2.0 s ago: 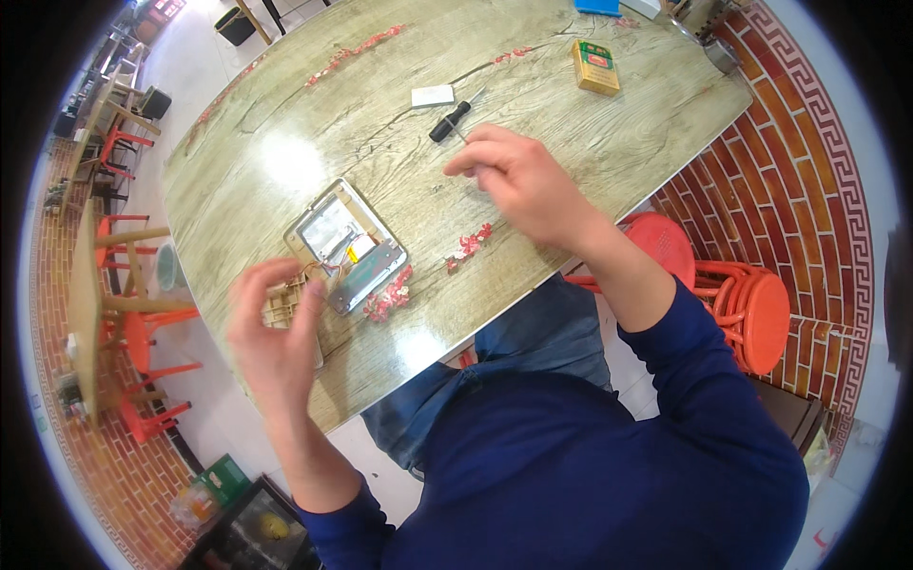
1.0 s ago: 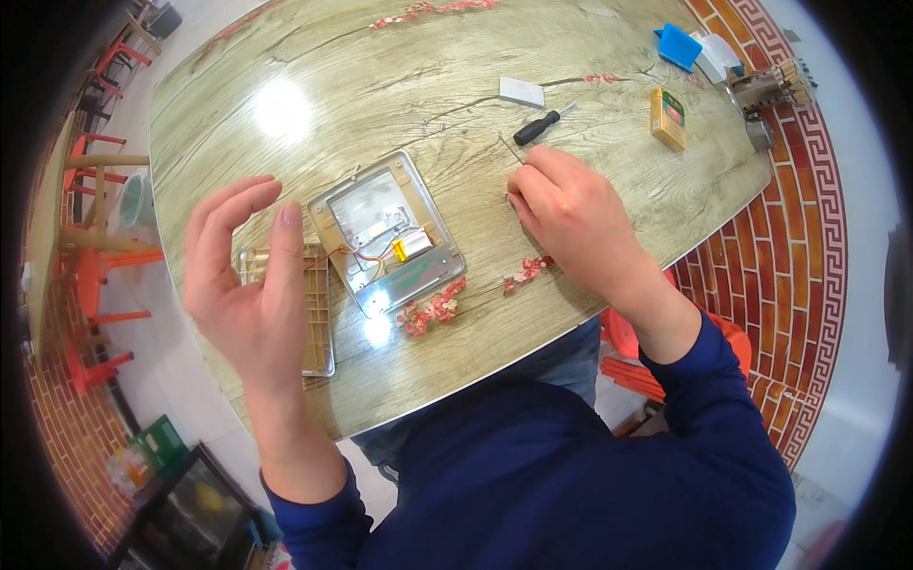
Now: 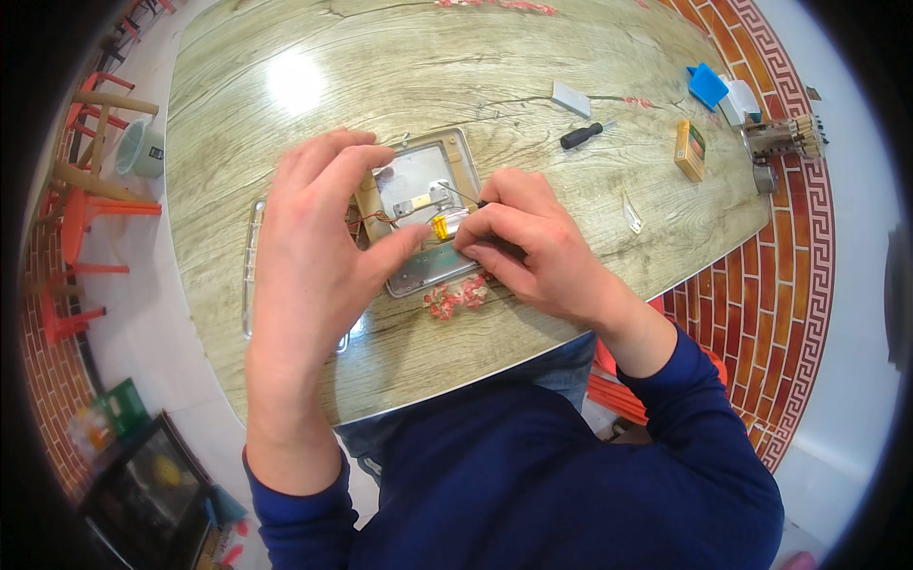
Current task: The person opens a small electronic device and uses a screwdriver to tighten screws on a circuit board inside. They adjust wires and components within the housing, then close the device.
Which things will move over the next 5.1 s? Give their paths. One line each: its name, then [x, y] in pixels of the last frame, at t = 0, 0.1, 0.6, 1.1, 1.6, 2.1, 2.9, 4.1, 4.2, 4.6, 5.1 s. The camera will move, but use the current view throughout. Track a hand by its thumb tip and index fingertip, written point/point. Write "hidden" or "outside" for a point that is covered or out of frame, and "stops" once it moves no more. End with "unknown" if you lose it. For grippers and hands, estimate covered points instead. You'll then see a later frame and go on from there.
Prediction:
small black-handled screwdriver: [475, 201] [475, 201] [475, 195] [470, 186] [587, 184] [526, 209] [502, 226] [480, 232] [479, 235] [496, 228] [484, 222]
left hand: [397, 228]/[384, 161] [403, 243]/[389, 164] [400, 246]/[388, 158] [408, 244]/[388, 159] [397, 246]/[390, 159] [413, 238]/[421, 117] [417, 236]/[418, 130] [384, 223]/[404, 151] [393, 234]/[409, 154] [398, 241]/[410, 150] [400, 217]/[402, 144]
right hand: [466, 253]/[464, 241] [464, 253]/[468, 243] [466, 248]/[472, 238] [470, 241]/[470, 231] [543, 207]/[537, 165] [492, 215]/[484, 210] [470, 231]/[475, 222] [473, 219]/[509, 222] [481, 224]/[517, 223] [474, 228]/[512, 228] [489, 210]/[510, 199]

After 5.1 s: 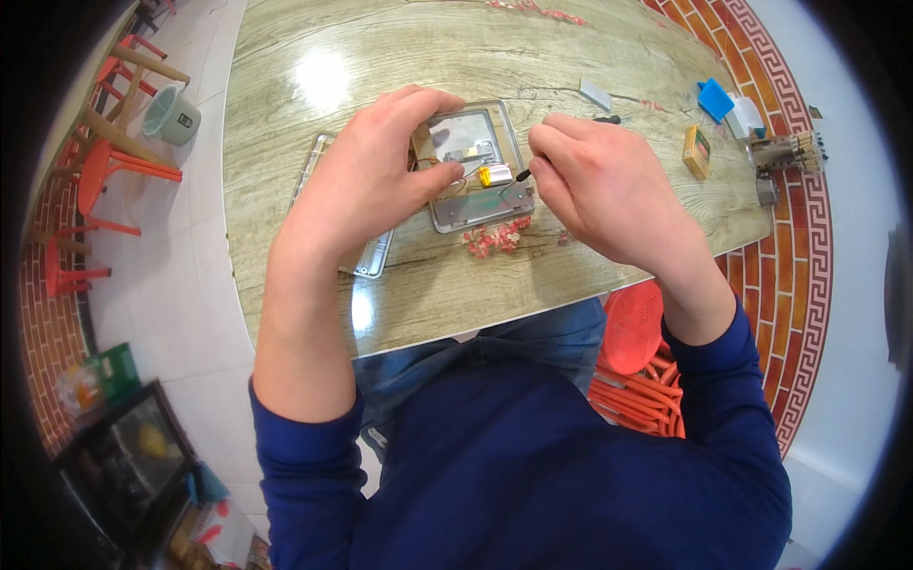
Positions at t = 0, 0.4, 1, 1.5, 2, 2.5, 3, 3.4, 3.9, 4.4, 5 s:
small black-handled screwdriver: [522, 177] [510, 185] [518, 187] [508, 188] [515, 188] [511, 186] [622, 175] [595, 186] [596, 188] [560, 184] [580, 195]
left hand: [446, 169]/[455, 107] [444, 191]/[458, 114] [441, 192]/[456, 118] [443, 192]/[459, 117] [442, 193]/[460, 118] [444, 194]/[460, 120] [437, 201]/[455, 125] [438, 201]/[458, 123] [444, 178]/[453, 115] [428, 132]/[433, 95] [482, 171]/[483, 138]
right hand: [527, 165]/[544, 160] [521, 178]/[552, 174] [523, 180]/[561, 194] [516, 180]/[547, 176] [535, 187]/[547, 182] [521, 187]/[545, 182] [609, 171]/[605, 165] [561, 170]/[558, 157] [565, 172]/[566, 163] [562, 173]/[571, 172] [547, 182]/[552, 175]

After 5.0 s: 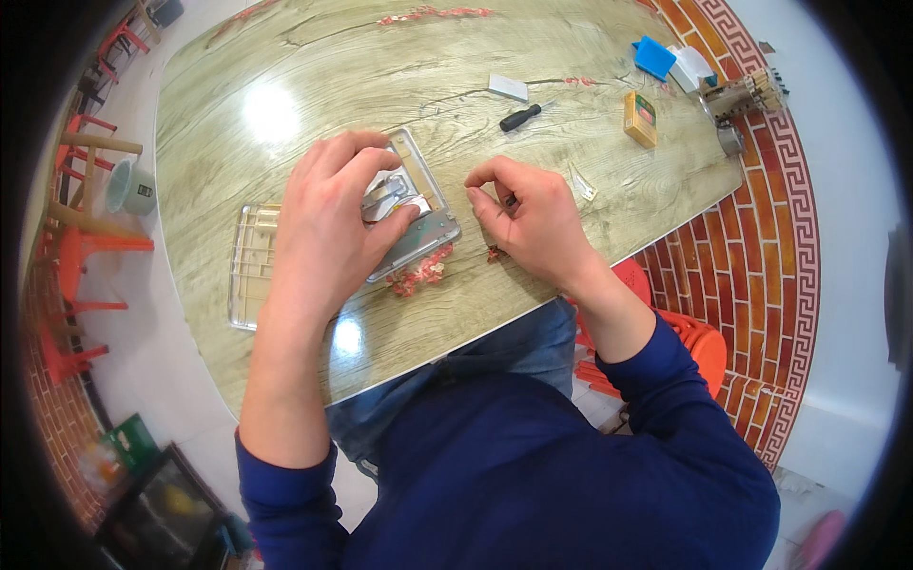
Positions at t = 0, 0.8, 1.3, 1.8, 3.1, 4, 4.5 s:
small black-handled screwdriver: [509, 201] [524, 220] [503, 229] [512, 235] [473, 216] [474, 210] [470, 233]
left hand: [398, 204]/[389, 173] [386, 225]/[386, 195] [334, 181]/[333, 157] [325, 200]/[323, 143] [377, 243]/[362, 158] [370, 239]/[351, 155] [368, 230]/[354, 161]
right hand: [471, 196]/[475, 187] [483, 204]/[483, 187] [475, 211]/[466, 190] [454, 231]/[454, 219] [426, 232]/[425, 225] [430, 220]/[427, 213] [427, 233]/[425, 222]

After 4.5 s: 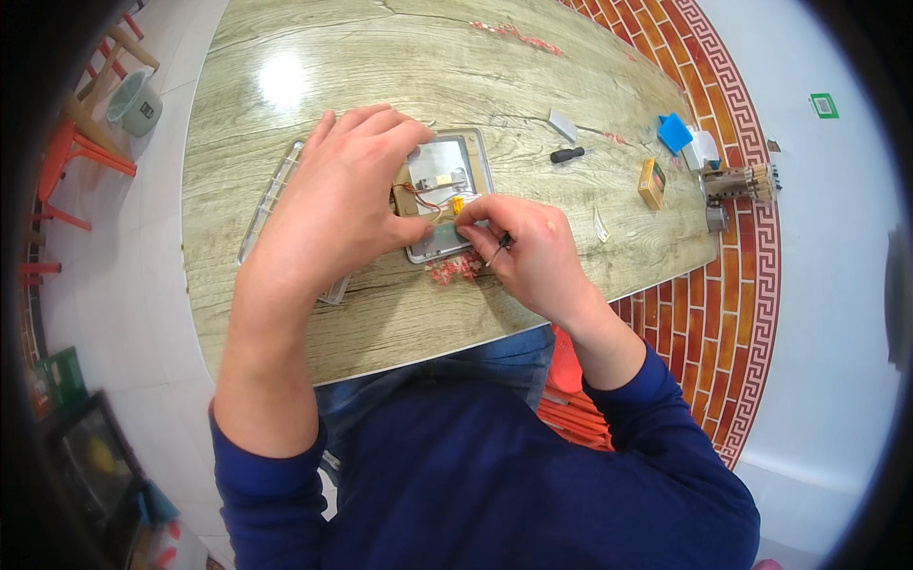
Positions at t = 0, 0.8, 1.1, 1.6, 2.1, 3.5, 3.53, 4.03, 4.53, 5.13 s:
small black-handled screwdriver: [504, 242] [538, 199] [541, 218] [510, 226] [503, 223] [483, 221] [484, 220] [505, 211] [482, 220] [470, 219]
left hand: [411, 210]/[424, 140] [409, 213]/[424, 139] [420, 208]/[442, 134] [419, 212]/[443, 134] [420, 211]/[441, 135] [432, 207]/[444, 143] [432, 208]/[445, 144] [469, 218]/[462, 212] [409, 220]/[437, 140] [413, 223]/[439, 146]
right hand: [462, 231]/[464, 220] [527, 211]/[522, 190] [526, 228]/[519, 202] [492, 224]/[483, 217] [483, 221]/[476, 217] [479, 210]/[508, 222] [480, 208]/[511, 224] [480, 211]/[507, 221] [490, 222]/[508, 216] [473, 217]/[503, 211]

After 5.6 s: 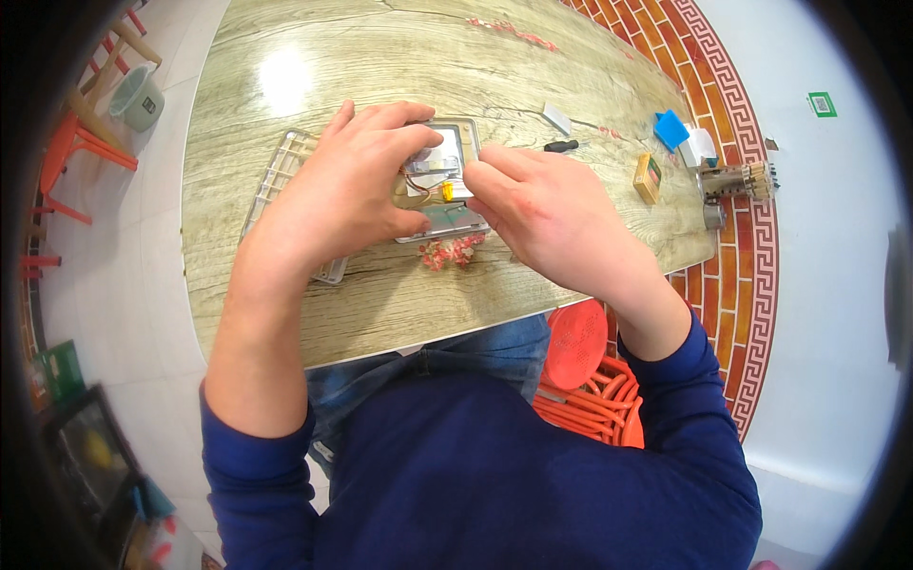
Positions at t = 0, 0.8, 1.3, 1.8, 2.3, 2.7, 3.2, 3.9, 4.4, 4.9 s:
small black-handled screwdriver: [462, 207] [458, 207] [537, 157] [543, 203] [547, 205] [540, 207] [535, 209] [484, 255] [484, 242] [488, 218]
right hand: [465, 205]/[492, 196] [467, 209]/[493, 203] [546, 172]/[545, 163] [514, 190]/[517, 185] [516, 191]/[518, 179] [512, 194]/[524, 191] [519, 191]/[528, 194] [447, 229]/[453, 219] [446, 226]/[456, 217] [450, 216]/[455, 207]

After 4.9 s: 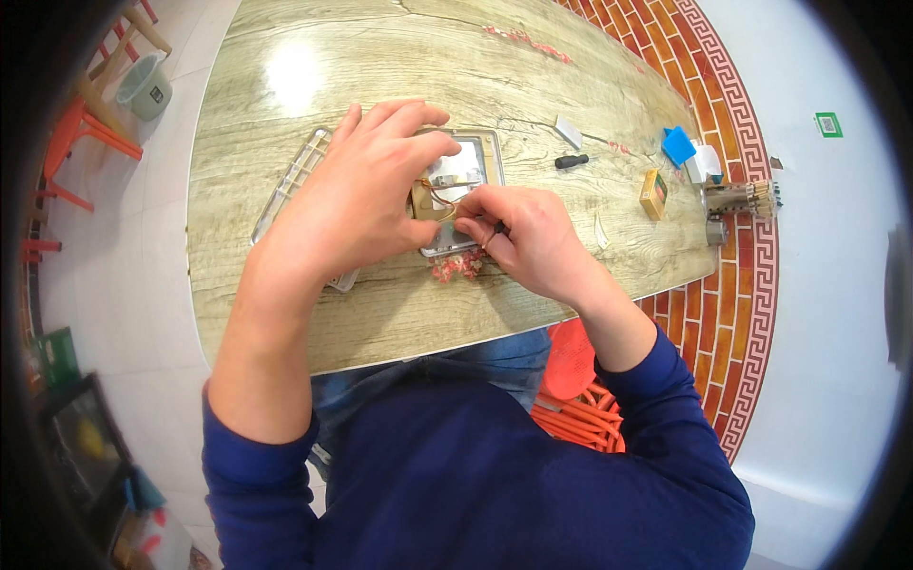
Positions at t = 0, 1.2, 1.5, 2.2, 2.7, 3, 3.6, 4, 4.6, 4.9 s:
small black-handled screwdriver: [496, 229] [494, 205] [499, 210] [570, 160] [494, 188] [485, 194] stops
left hand: [423, 209]/[446, 148] [418, 210]/[444, 144] [416, 215]/[441, 146] [404, 219]/[433, 153] [401, 222]/[434, 155] [399, 223]/[435, 154] [400, 223]/[439, 155] [401, 223]/[439, 155] [402, 225]/[440, 154] [411, 228]/[459, 159]
right hand: [459, 226]/[465, 217] [456, 219]/[464, 210] [454, 229]/[460, 215] [553, 163]/[544, 132] [478, 197]/[467, 195] [463, 208]/[461, 205] [465, 211]/[455, 208] [466, 213]/[456, 210] [467, 212]/[459, 211] [466, 216]/[464, 211]

